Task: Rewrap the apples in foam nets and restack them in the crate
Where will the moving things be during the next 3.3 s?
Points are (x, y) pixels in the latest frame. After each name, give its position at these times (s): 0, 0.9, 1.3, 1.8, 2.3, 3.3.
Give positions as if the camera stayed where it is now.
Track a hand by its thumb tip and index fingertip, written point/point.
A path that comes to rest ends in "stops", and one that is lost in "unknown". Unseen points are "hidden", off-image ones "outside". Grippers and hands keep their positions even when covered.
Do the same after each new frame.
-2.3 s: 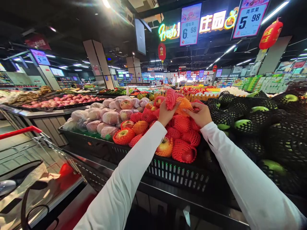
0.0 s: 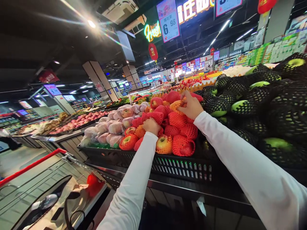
red foam net: (154, 118) (149, 112) (136, 111) (163, 126) (169, 123) (163, 125)
orange foam net: (177, 106) (176, 108) (176, 105) (178, 99) (174, 105) (167, 111)
large red apple: hidden hidden (145, 108) (164, 109) (166, 103) (164, 108)
left hand: (157, 125)/(152, 121) (156, 119)/(148, 116) (148, 109)/(135, 108) (170, 118)/(156, 104) (166, 116)/(166, 105) (172, 121)/(162, 105)
right hand: (178, 108)/(179, 100) (177, 110)/(181, 110) (178, 107)/(180, 110) (177, 106)/(172, 100) (169, 115)/(165, 98) (167, 116)/(164, 106)

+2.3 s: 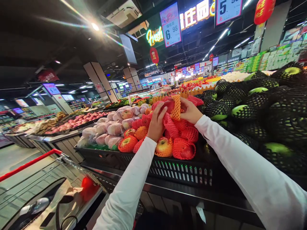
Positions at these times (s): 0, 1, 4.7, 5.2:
red foam net: (170, 126) (164, 127) (161, 125) (163, 130)
orange foam net: (176, 107) (168, 114) stops
large red apple: (168, 105) (165, 111) (171, 112) (168, 112)
left hand: (167, 119)/(168, 107) (173, 123)/(163, 108) (172, 121)/(165, 112) (172, 126)/(158, 109)
right hand: (171, 117)/(167, 100) (168, 118)/(165, 108) (163, 124)/(168, 104) (172, 103)/(171, 104)

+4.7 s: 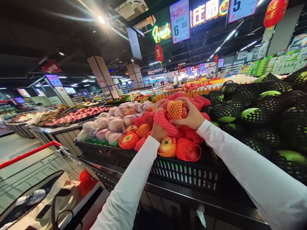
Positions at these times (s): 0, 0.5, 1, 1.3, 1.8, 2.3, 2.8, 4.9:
red foam net: (166, 123) (169, 129) (154, 117) (164, 115) (158, 113) (186, 104) (180, 97) hidden
orange foam net: (175, 110) (173, 111) (150, 103) (168, 109) (169, 124) (155, 113) stops
large red apple: (178, 111) (175, 111) (151, 103) (167, 111) (167, 124) (157, 115) stops
left hand: (177, 120)/(170, 110) (178, 125)/(165, 106) (163, 111)/(151, 103) (171, 119)/(163, 107) (165, 113)/(161, 114) (185, 111)/(185, 93) (181, 100)/(178, 104) (158, 82)/(157, 81)
right hand: (169, 123)/(175, 102) (181, 101)/(179, 102) (183, 103)/(183, 104) (184, 103)/(184, 103) (184, 103)/(184, 104) (186, 101)/(186, 95) (197, 92)/(193, 91) unknown

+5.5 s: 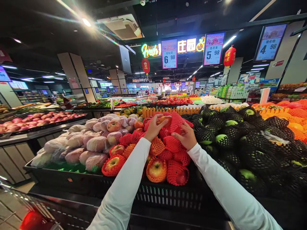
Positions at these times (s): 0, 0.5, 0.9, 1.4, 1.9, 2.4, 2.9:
red foam net: (176, 123) (177, 127) (176, 128) (175, 129) (177, 129) stops
apple in red foam net: hidden hidden hidden hidden hidden (148, 111) (162, 126)
left hand: (167, 120)/(164, 116) (168, 122)/(165, 118) (169, 127)/(168, 117) (171, 130)/(168, 123) (173, 130)/(173, 124) (145, 111)/(145, 112) (160, 131)/(160, 121)
right hand: (171, 131)/(178, 134) (176, 129)/(176, 123) (174, 131)/(174, 127) (173, 132)/(172, 125) (172, 134)/(171, 126) (180, 125)/(181, 119) (181, 125)/(181, 121)

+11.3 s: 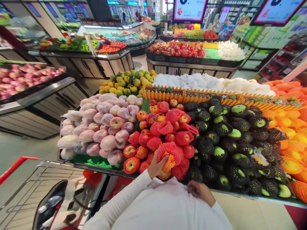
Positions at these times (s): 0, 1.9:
bunch of red and orange foam nets: (169, 155) (160, 160)
left hand: (167, 154)/(164, 147) (152, 159)/(156, 157)
right hand: (186, 187)/(186, 190) (185, 166)/(187, 155)

